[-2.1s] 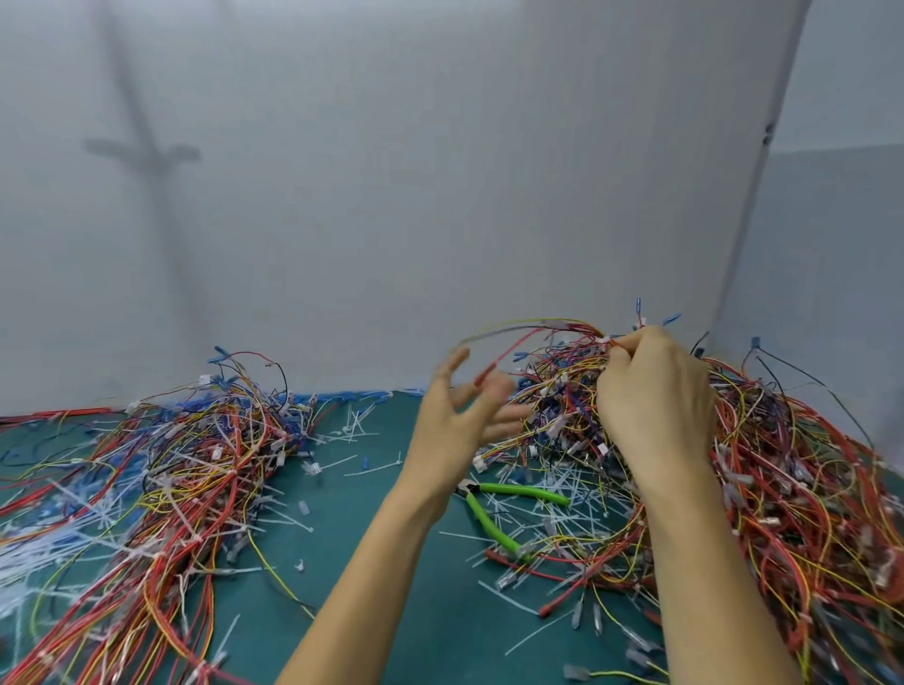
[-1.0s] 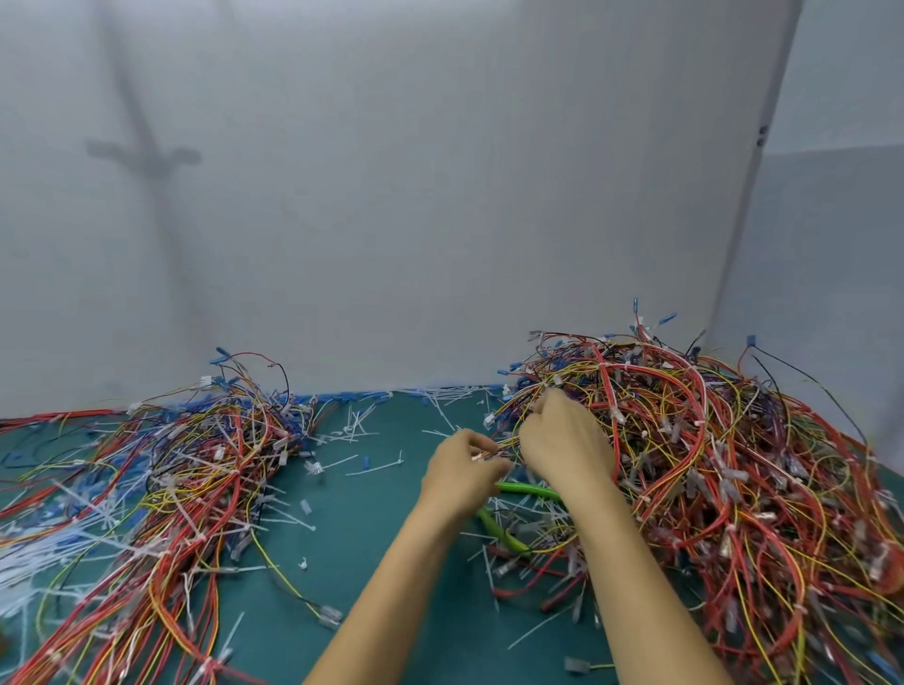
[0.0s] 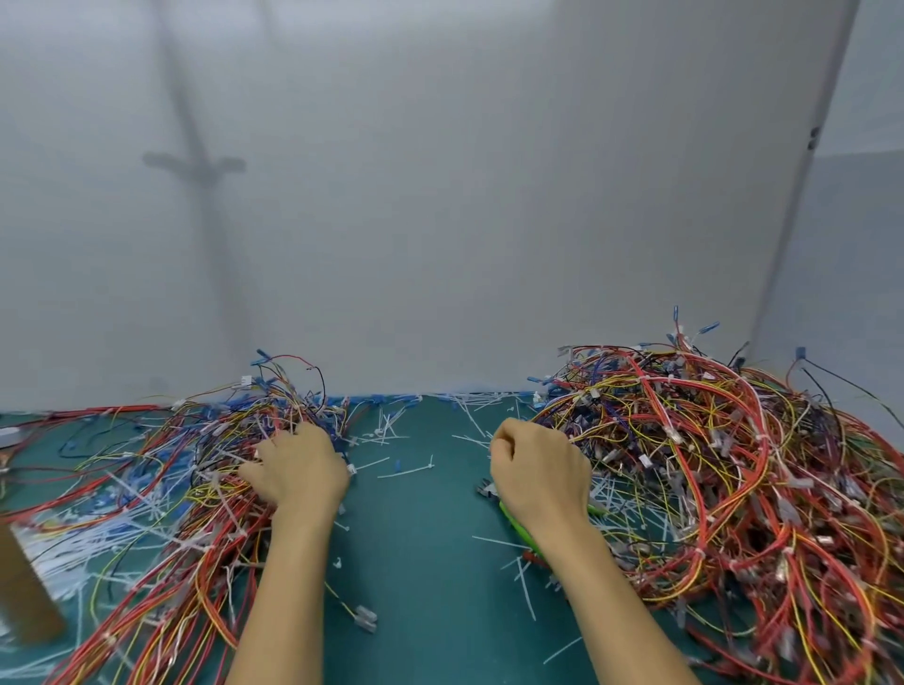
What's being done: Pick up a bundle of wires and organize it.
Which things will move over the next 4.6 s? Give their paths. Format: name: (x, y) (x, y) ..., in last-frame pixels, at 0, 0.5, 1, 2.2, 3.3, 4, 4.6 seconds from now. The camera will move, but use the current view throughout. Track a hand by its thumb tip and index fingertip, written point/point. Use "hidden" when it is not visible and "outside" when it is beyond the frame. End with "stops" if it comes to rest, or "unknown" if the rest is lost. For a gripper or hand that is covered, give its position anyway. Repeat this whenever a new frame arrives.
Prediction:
red and yellow wire harness: (261, 487) (274, 486) (437, 426) (492, 423) (529, 412) (515, 398) (553, 364)
left hand: (323, 455)/(303, 440) (343, 443)/(334, 449) (448, 396)/(452, 410) (331, 412)/(324, 414) (342, 457)/(342, 451) (324, 314)/(326, 310) (377, 478)/(381, 491)
right hand: (509, 428)/(498, 439) (484, 405)/(468, 417) (449, 373)/(435, 401) (490, 380)/(484, 390) (539, 357)/(533, 360) (530, 352)/(525, 352) (584, 304)/(583, 310)

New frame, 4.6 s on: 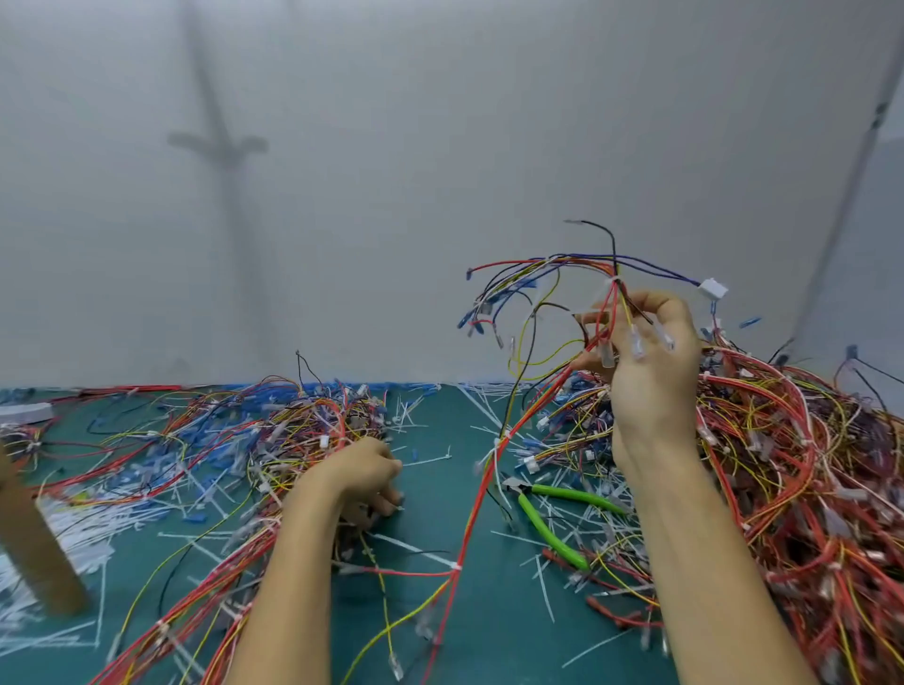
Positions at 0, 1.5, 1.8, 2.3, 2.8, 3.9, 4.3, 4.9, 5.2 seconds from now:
red and yellow wire harness: (582, 356) (537, 391) (551, 390) (568, 377) (546, 377) (479, 384) (536, 365) (555, 342) (555, 332)
left hand: (394, 467)/(398, 481) (485, 323)/(482, 325) (493, 319)/(498, 321) (459, 352)/(468, 354) (539, 390)/(545, 389) (451, 321)/(456, 299) (507, 415)/(503, 449) (486, 442)/(484, 453) (468, 391)/(486, 414)
right hand: (619, 292)/(618, 299) (554, 366)/(507, 343) (537, 321)/(526, 326) (574, 311)/(552, 311) (551, 311)/(535, 310) (479, 398)/(462, 397) (541, 340)/(525, 335) (574, 319)/(558, 307) (574, 313)/(559, 300)

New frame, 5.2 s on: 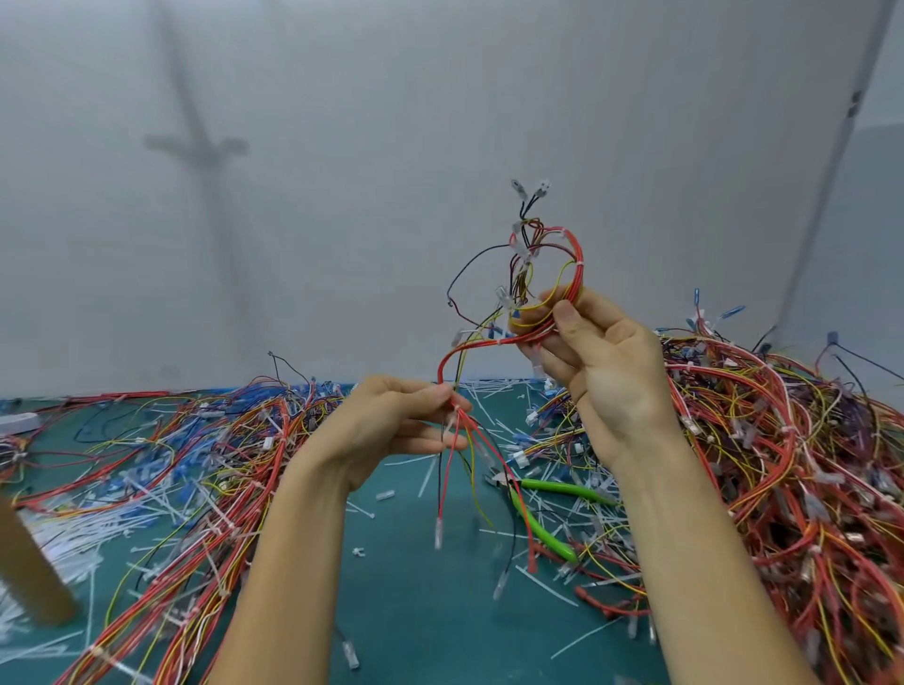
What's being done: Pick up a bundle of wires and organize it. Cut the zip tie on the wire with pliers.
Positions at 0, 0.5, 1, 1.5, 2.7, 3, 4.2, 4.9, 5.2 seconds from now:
red and yellow wire harness: (537, 328) (533, 336) (455, 393) (463, 384) (512, 369) (505, 374) (462, 378) (430, 391) (404, 396)
left hand: (453, 389)/(471, 411) (462, 431)/(463, 432) (390, 298)/(425, 327) (449, 340)/(454, 329) (400, 335)/(434, 314) (390, 297)/(413, 286) (455, 330)/(462, 318) (406, 330)/(395, 312) (391, 325)/(381, 303)
right hand: (555, 308)/(539, 295) (548, 310)/(534, 298) (461, 407)/(442, 403) (527, 358)/(500, 346) (510, 321)/(523, 316) (490, 324)/(504, 328) (463, 345)/(435, 329) (510, 527)/(539, 487) (514, 518)/(546, 509)

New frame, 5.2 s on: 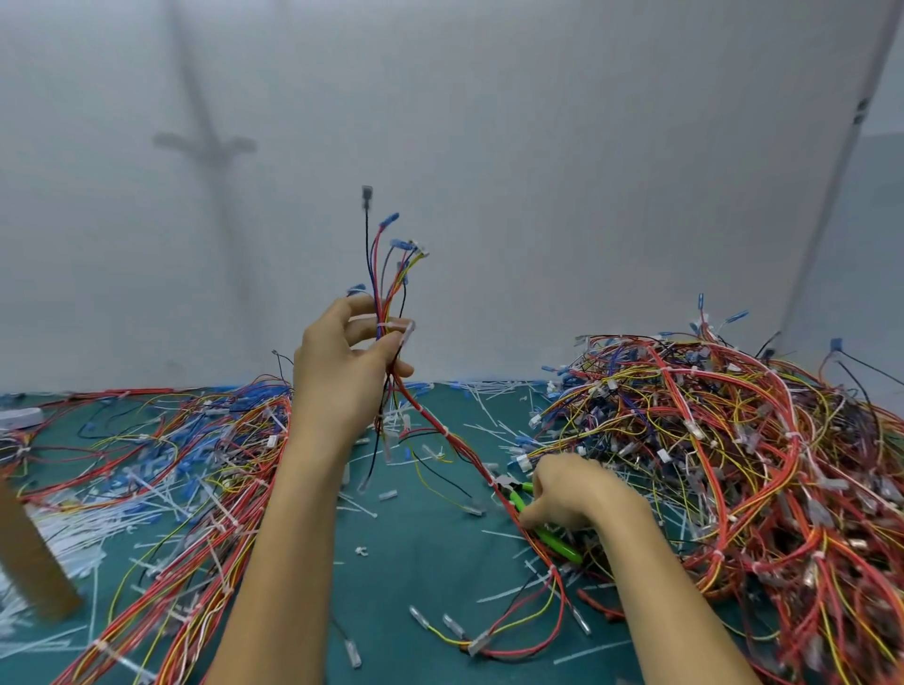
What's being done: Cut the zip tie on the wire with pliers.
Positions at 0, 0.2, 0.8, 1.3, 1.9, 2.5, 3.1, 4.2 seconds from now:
red and yellow wire harness: (410, 395) (402, 396) (396, 397) (445, 397) (455, 400) (459, 376) stops
green-handled cutting pliers: (534, 511) (541, 515) (524, 425) (500, 315) (524, 329) (510, 360) (507, 385) (496, 381)
left hand: (397, 325)/(388, 304) (378, 329)/(385, 318) (381, 344)/(376, 333) (460, 358)/(426, 342) (470, 367)/(447, 343) (437, 341)/(452, 331) (444, 330)/(458, 317) (440, 330)/(445, 316)
right hand: (516, 519)/(549, 511) (522, 514)/(548, 504) (555, 392)/(559, 421) (545, 317)/(508, 346) (518, 318)/(469, 332) (510, 333)/(486, 378) (503, 352)/(495, 399) (494, 348)/(488, 408)

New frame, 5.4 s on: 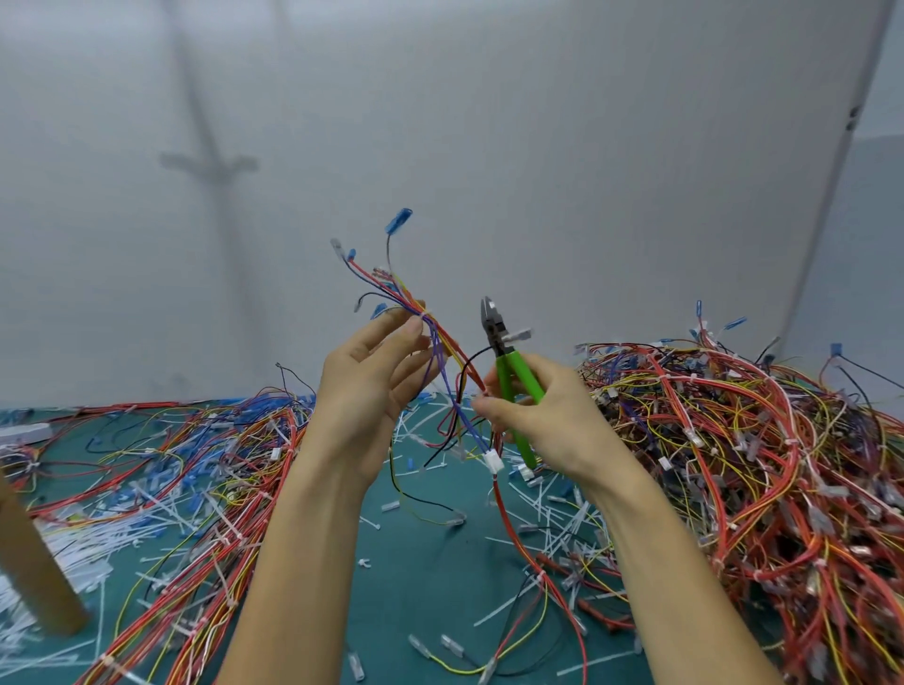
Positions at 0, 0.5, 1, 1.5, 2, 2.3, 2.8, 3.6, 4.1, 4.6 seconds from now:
red and yellow wire harness: (473, 379) (491, 374) (484, 376) (485, 379) (484, 380) (479, 376) (474, 382) stops
green-handled cutting pliers: (508, 364) (537, 345) (512, 344) (511, 353) (514, 355) (512, 350) (486, 371) stops
left hand: (419, 320)/(429, 307) (414, 349)/(438, 322) (480, 359)/(434, 317) (462, 369)/(427, 331) (456, 368)/(460, 348) (442, 349)/(444, 336) (431, 335)/(400, 324) (441, 339)/(393, 326) stops
right hand: (471, 397)/(483, 384) (491, 363)/(510, 365) (475, 358)/(495, 360) (485, 354)/(490, 360) (484, 356)/(488, 369) (483, 354)/(489, 367) (482, 364)/(498, 405) (480, 360)/(488, 410) (480, 364)/(501, 406) (478, 364)/(491, 408)

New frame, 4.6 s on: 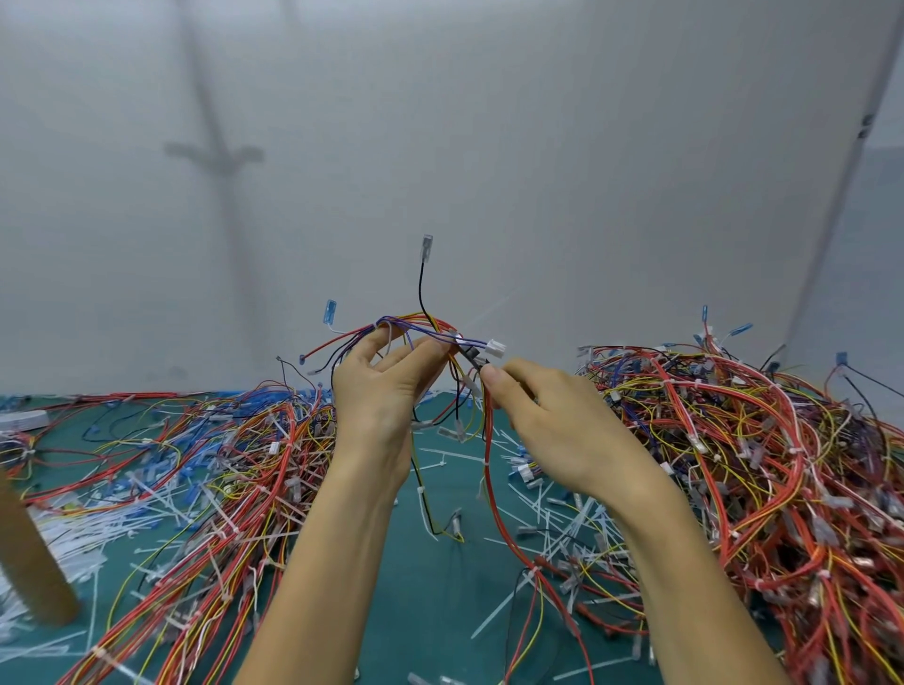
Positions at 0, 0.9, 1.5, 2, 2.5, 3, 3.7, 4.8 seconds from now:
red and yellow wire harness: (480, 384) (475, 393) (473, 393) (475, 395) (459, 404) stops
green-handled cutting pliers: (486, 369) (478, 382) (517, 364) (505, 359) (492, 363) (496, 366) (467, 384) (471, 386)
left hand: (448, 337)/(401, 319) (443, 353)/(408, 329) (450, 360)/(415, 329) (480, 363)/(435, 346) (441, 375)/(407, 339) (438, 374)/(417, 341) (431, 364)/(418, 338) (438, 365)/(422, 346)
right hand: (484, 363)/(495, 408) (478, 369)/(499, 427) (485, 363)/(498, 381) (480, 372)/(475, 367) (471, 374)/(463, 368) (470, 371)/(466, 371) (468, 378)/(480, 422) (472, 380)/(490, 430)

